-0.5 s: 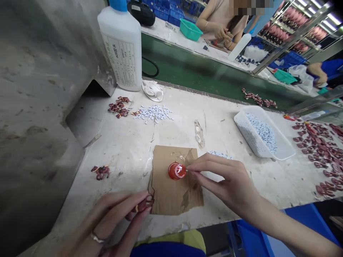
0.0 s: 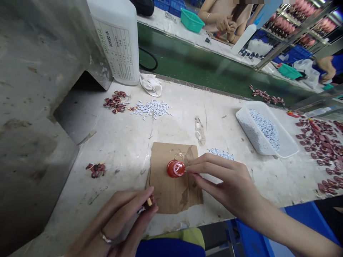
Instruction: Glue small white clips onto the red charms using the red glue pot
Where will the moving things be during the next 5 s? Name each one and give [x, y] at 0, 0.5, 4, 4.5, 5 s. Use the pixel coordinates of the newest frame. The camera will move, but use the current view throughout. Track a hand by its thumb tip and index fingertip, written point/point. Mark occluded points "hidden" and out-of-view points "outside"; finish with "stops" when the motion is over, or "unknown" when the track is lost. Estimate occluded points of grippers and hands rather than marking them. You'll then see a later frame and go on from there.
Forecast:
red charm: [149, 203] hidden [206, 107] stops
small white clip: [184, 171] [183, 190] hidden hidden hidden
small white clip: hidden hidden [192, 162] [184, 171] [181, 196]
right hand: [193, 173]/[185, 174] [189, 192]/[186, 196] [198, 164]/[196, 165] [193, 173]/[185, 175] [187, 199]/[186, 203]

